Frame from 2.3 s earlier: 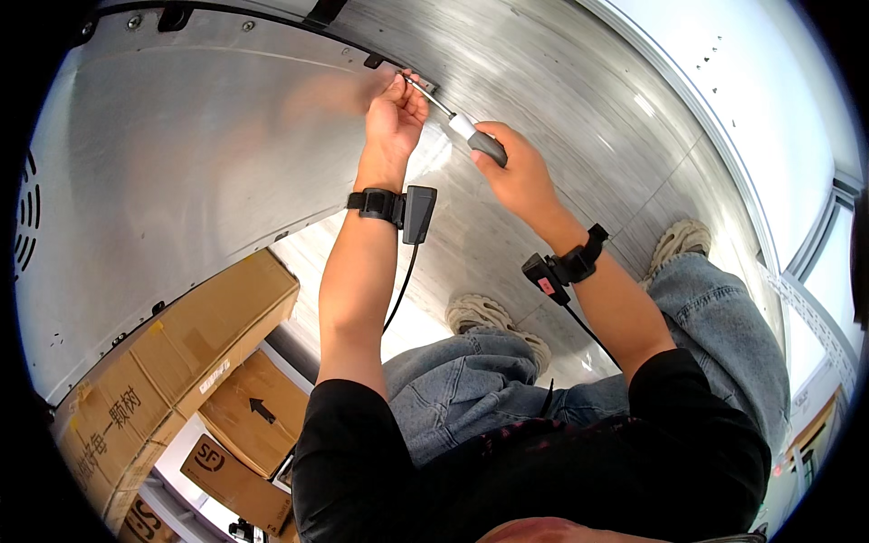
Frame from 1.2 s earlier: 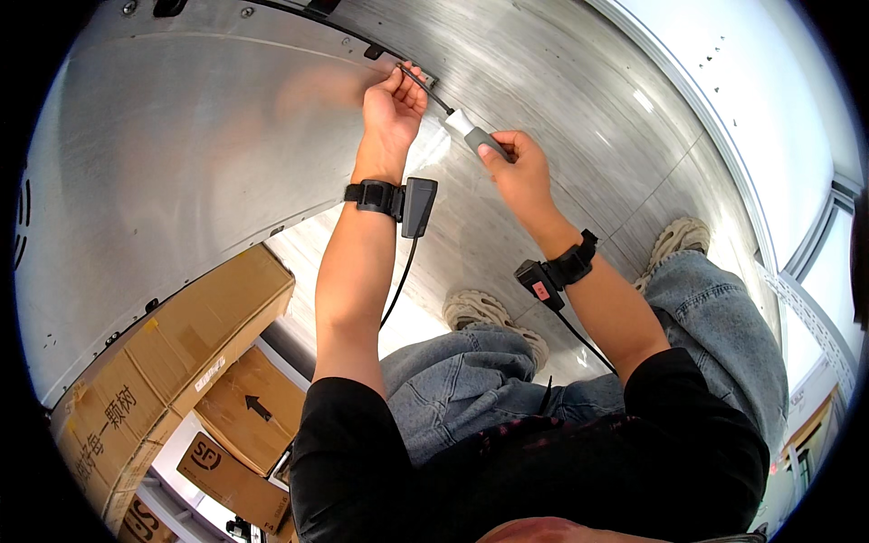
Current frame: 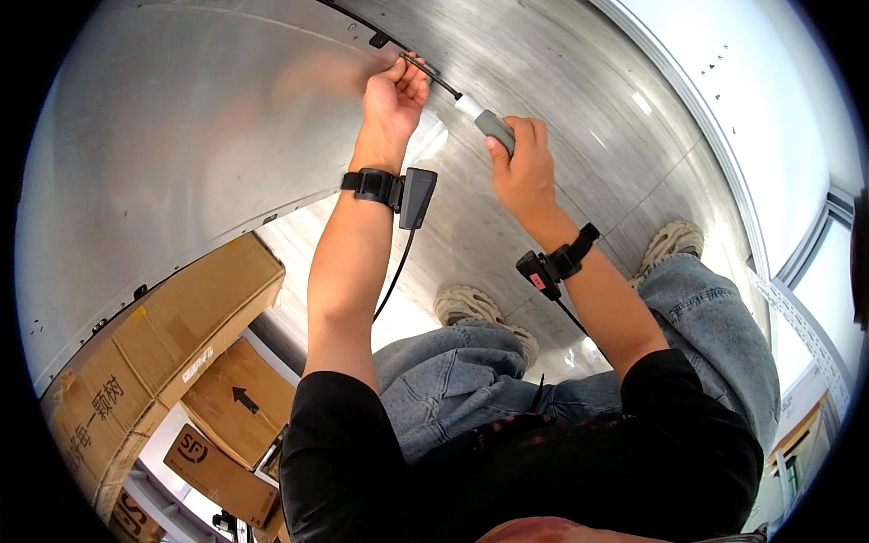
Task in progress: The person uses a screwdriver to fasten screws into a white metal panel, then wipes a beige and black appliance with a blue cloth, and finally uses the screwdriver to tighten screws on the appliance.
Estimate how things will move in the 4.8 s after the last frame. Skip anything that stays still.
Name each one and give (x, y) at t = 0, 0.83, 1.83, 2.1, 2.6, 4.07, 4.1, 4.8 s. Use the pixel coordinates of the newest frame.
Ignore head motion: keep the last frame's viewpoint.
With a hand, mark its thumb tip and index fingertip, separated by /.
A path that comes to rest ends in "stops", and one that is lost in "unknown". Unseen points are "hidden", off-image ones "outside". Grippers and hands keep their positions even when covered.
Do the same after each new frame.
screwdriver with gray and white handle: (470, 107) (465, 110) (461, 111) (465, 109) (460, 111) (671, 116) (673, 116) (634, 113)
left hand: (398, 61)/(411, 56) (399, 61)/(413, 57) (399, 60)/(414, 56) (402, 61)/(416, 56) (399, 62)/(414, 57) (662, 65)/(660, 55) (665, 65)/(664, 55) (590, 55)/(581, 51)
right hand: (487, 142)/(507, 123) (480, 137)/(496, 120) (475, 125)/(488, 131) (472, 127)/(490, 130) (465, 123)/(477, 129) (666, 126)/(662, 127) (669, 126)/(665, 127) (631, 135)/(630, 128)

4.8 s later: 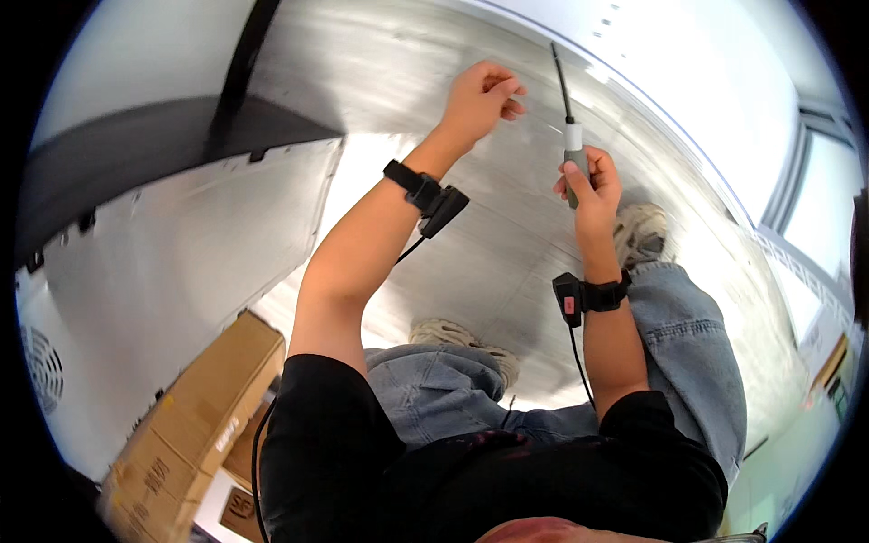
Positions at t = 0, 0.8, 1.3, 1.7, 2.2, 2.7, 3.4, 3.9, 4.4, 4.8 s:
screwdriver with gray and white handle: (573, 136) (420, 201) (427, 205) (430, 206) (421, 181) (412, 172) (409, 169) stops
small metal screw: hidden (360, 164) (366, 173) (377, 181) (372, 146) (361, 136) stops
left hand: (515, 81)/(514, 75) (348, 164)/(356, 157) (358, 170)/(366, 166) (372, 178)/(377, 177) (368, 147)/(373, 142) (356, 137)/(362, 133) stops
right hand: (565, 162)/(572, 152) (436, 220)/(433, 200) (443, 224)/(439, 205) (449, 222)/(443, 201) (434, 201)/(434, 182) (422, 189)/(432, 176) (419, 189)/(430, 173) (422, 183)/(436, 172) (427, 174)/(441, 169) (431, 170)/(432, 181)

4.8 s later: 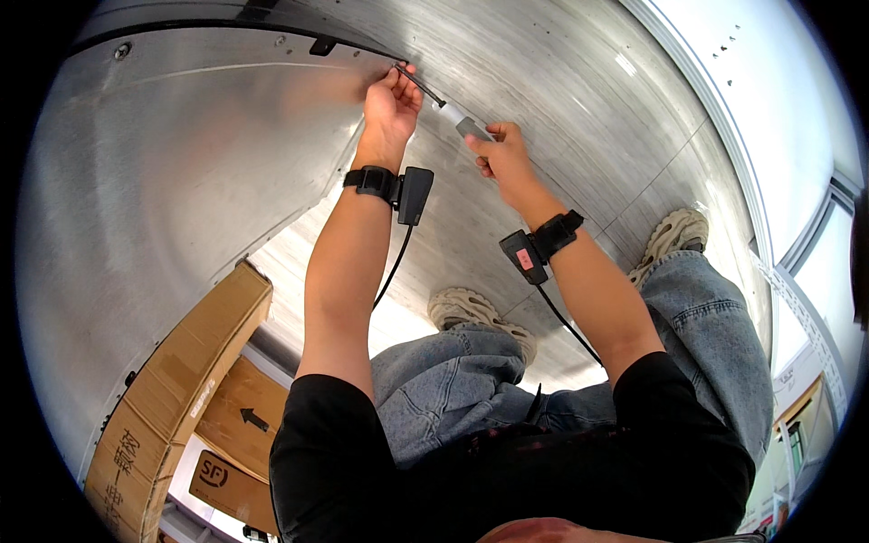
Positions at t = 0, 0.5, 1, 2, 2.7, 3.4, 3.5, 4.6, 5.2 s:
screwdriver with gray and white handle: (452, 114) (449, 113) (471, 123) (665, 73) (662, 66) (749, 133) (772, 194) (297, 377) (277, 390)
small metal screw: hidden hidden hidden hidden outside outside outside (146, 269) (146, 262)
left hand: (391, 71)/(402, 65) (392, 68)/(406, 59) (389, 66)/(402, 58) outside outside outside outside (153, 289)/(163, 259) (147, 279)/(158, 254)
right hand: (484, 122)/(479, 135) (474, 124)/(472, 138) (496, 140)/(503, 140) (678, 99)/(666, 88) (677, 101)/(667, 83) (764, 184)/(756, 149) (778, 236)/(780, 195) (348, 419)/(352, 378) (329, 431)/(334, 393)

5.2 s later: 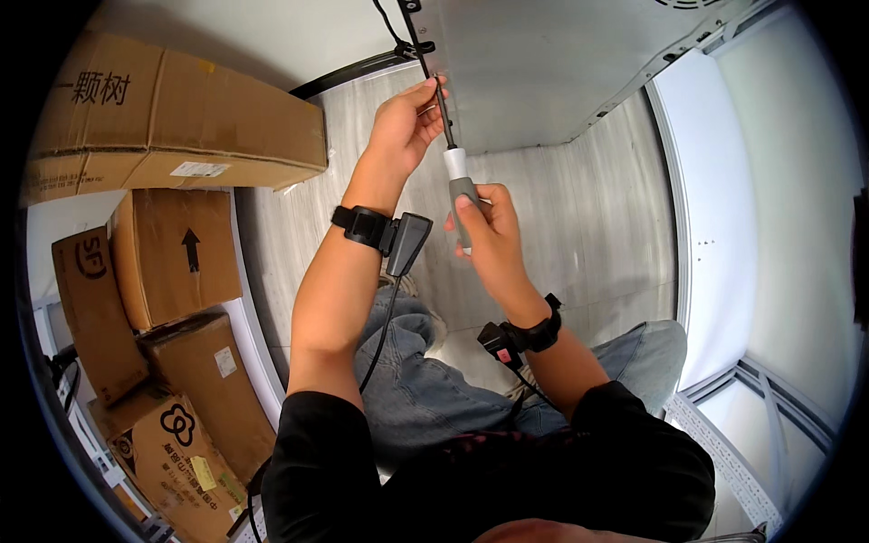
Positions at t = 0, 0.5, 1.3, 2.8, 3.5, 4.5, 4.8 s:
screwdriver with gray and white handle: (455, 163) (452, 164) (451, 161) (488, 174) (740, 225) (745, 244) (754, 254)
left hand: (431, 82)/(443, 82) (428, 86)/(445, 84) (436, 84)/(446, 81) (428, 68)/(437, 66) (718, 185)/(716, 182) (740, 189)/(736, 191) (762, 188)/(760, 195)
right hand: (461, 198)/(464, 197) (464, 200)/(454, 202) (474, 188)/(451, 205) (511, 200)/(496, 220) (741, 242)/(726, 244) (746, 256)/(735, 256) (755, 273)/(744, 269)

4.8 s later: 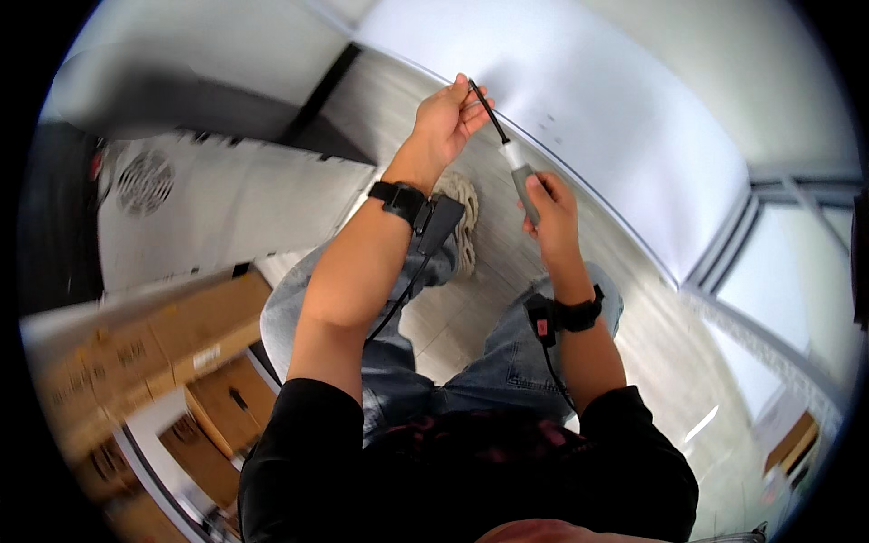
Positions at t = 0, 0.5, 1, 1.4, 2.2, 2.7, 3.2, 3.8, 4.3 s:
screwdriver with gray and white handle: (513, 155) (425, 247) (338, 307) (316, 309) (296, 300) stops
small metal screw: (468, 80) (374, 207) (309, 287) (289, 282) (280, 263) stops
left hand: (461, 79)/(471, 84) (367, 200)/(380, 204) (302, 284)/(312, 284) (285, 281)/(292, 280) (277, 266)/(283, 261) stops
right hand: (532, 176)/(521, 182) (441, 253)/(446, 262) (350, 315)/(361, 310) (323, 325)/(331, 311) (301, 315)/(308, 307) (299, 312)/(306, 305) (301, 313)/(309, 305) (302, 308)/(312, 308) (305, 306)/(310, 313)

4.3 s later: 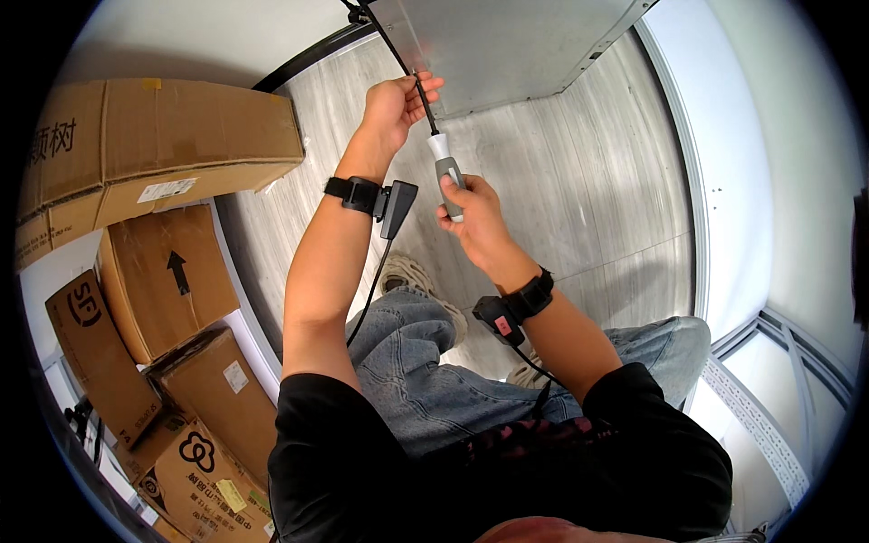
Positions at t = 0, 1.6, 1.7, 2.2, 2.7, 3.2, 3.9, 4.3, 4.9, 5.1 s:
screwdriver with gray and white handle: (439, 147) (438, 143) (439, 143) (435, 142) (436, 141) (478, 169) (725, 129) (723, 131) (712, 110) (714, 105)
left hand: (407, 79)/(428, 76) (407, 77)/(427, 73) (408, 76)/(427, 72) (408, 74)/(427, 71) (410, 71)/(426, 70) (430, 74)/(441, 73) (700, 78)/(698, 82) (704, 106)/(700, 99) (697, 82)/(694, 84) (696, 69)/(696, 73)
right hand: (458, 170)/(445, 184) (456, 166)/(444, 179) (456, 167)/(444, 179) (451, 169)/(443, 181) (448, 169)/(446, 177) (492, 198)/(485, 202) (730, 142)/(713, 147) (726, 143)/(714, 145) (716, 120)/(706, 123) (719, 114)/(709, 117)

